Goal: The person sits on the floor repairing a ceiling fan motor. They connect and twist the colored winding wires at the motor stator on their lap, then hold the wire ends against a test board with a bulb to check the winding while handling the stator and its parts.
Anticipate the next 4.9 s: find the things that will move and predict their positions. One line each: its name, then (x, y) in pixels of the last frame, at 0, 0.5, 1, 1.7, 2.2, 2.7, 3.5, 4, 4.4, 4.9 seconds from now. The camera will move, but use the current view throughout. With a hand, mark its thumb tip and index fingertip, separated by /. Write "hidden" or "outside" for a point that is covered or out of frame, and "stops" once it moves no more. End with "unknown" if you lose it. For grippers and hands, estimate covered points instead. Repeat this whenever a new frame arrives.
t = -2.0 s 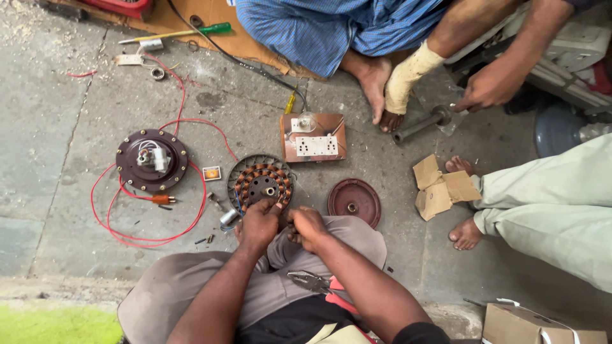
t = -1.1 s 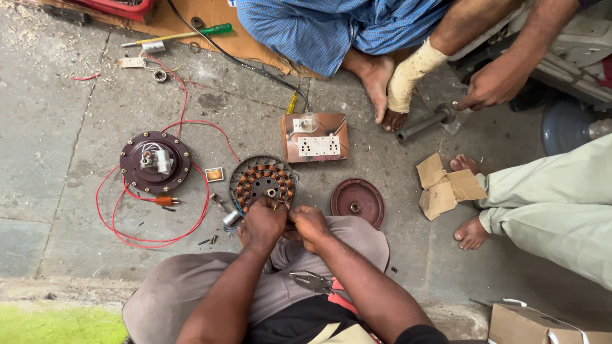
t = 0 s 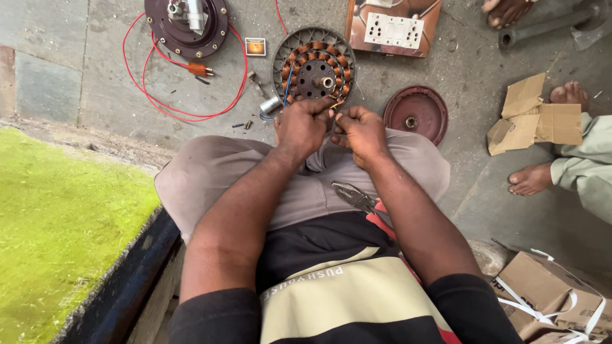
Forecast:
right hand: (337, 115)/(339, 116) (338, 116)/(338, 117) (340, 115)/(340, 115) (346, 111)/(348, 102) (351, 109)/(349, 110) (344, 125)/(341, 107) (351, 109)/(347, 111) (341, 118)/(345, 110) (346, 103)/(342, 108) (345, 126)/(348, 110)

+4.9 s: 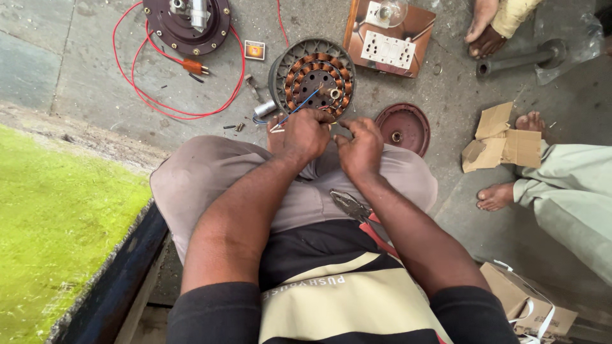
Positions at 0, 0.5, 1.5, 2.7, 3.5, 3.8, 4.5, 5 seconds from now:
left hand: (326, 125)/(332, 117) (327, 124)/(332, 118) (329, 123)/(334, 117) (327, 123)/(332, 117) (322, 122)/(327, 115) (319, 121)/(324, 115) (319, 121)/(320, 114) (317, 120)/(319, 113)
right hand: (339, 136)/(344, 121) (339, 126)/(345, 124) (340, 128)/(342, 121) (337, 129)/(342, 122) (331, 130)/(337, 119) (331, 122)/(334, 119) (333, 107)/(324, 112) (327, 113)/(323, 119)

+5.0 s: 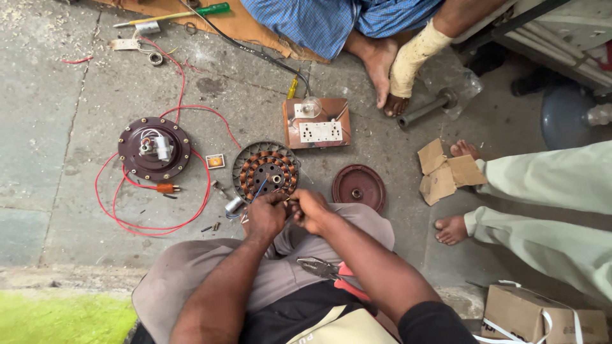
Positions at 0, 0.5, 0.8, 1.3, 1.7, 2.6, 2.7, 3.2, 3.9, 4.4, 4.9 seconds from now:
right hand: (290, 193)/(288, 198) (292, 198)/(295, 195) (292, 193)/(297, 197) (296, 189)/(293, 200) (294, 199)/(297, 200) (306, 196)/(302, 193) (310, 194)/(305, 189) (303, 197)/(298, 194) (301, 198)/(299, 195) (299, 197)/(299, 194) (307, 184)/(303, 192)

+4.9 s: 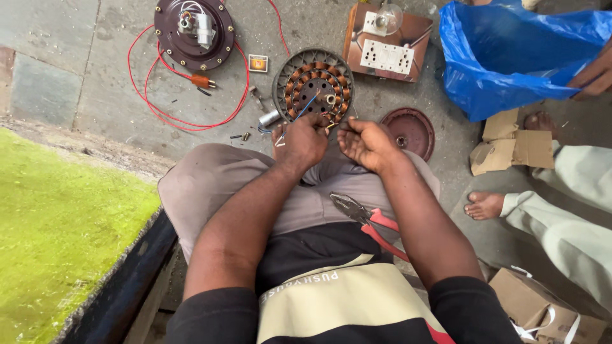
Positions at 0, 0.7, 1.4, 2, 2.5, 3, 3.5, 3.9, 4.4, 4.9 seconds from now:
left hand: (326, 130)/(325, 124) (323, 128)/(325, 123) (298, 126)/(281, 113) (295, 117)/(291, 111) (286, 99)/(288, 95) (282, 108)/(278, 96) (285, 93)/(284, 82) (305, 112)/(312, 103) (321, 131)/(326, 121) (319, 138)/(328, 129)
right hand: (351, 116)/(344, 124) (335, 115)/(331, 120) (331, 118)/(330, 122) (329, 132)/(327, 124) (321, 124)/(321, 113) (323, 127)/(324, 119) (328, 126)/(330, 124) (326, 125)/(326, 122) (332, 137)/(332, 136) (332, 139)/(333, 138)

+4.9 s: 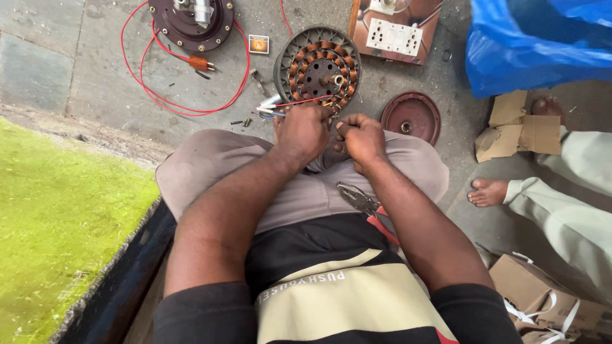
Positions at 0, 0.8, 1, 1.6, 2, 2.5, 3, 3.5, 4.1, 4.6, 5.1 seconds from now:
bundle of blue, red and yellow lead wires: (304, 103) (303, 106) (307, 107) (316, 106) (322, 108) (319, 106) (320, 107) (319, 107) (321, 107) (311, 106) (310, 105)
left hand: (324, 123)/(334, 114) (330, 123)/(336, 114) (331, 123)/(336, 115) (338, 119)/(344, 111) (334, 118)/(339, 110) (328, 118)/(337, 108) (329, 119)/(338, 107) (328, 121)/(338, 111) (330, 118)/(334, 106) (330, 112)/(335, 104) (324, 109)/(331, 104)
right hand: (337, 124)/(338, 123) (338, 124)/(339, 122) (342, 124)/(340, 119) (345, 124)/(339, 116) (345, 120)/(353, 111) (343, 120)/(352, 113) (344, 119)/(353, 114) (343, 133)/(345, 115) (337, 116)/(340, 116) (333, 106)/(328, 110) (341, 124)/(337, 109)

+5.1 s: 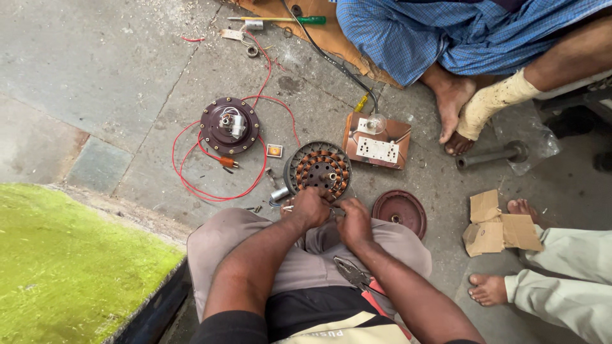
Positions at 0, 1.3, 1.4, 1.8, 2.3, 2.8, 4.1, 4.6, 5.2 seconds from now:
left hand: (325, 203)/(331, 199) (327, 214)/(333, 206) (330, 215)/(332, 208) (330, 210)/(335, 204) (330, 210)/(335, 205) (334, 209)/(337, 202) stops
right hand: (339, 216)/(336, 204) (335, 222)/(338, 212) (335, 220)/(338, 214) (335, 211)/(332, 213) (339, 220)/(341, 209) (335, 210)/(333, 211) (343, 213)/(345, 217) (338, 219)/(341, 207) (339, 207)/(340, 211)

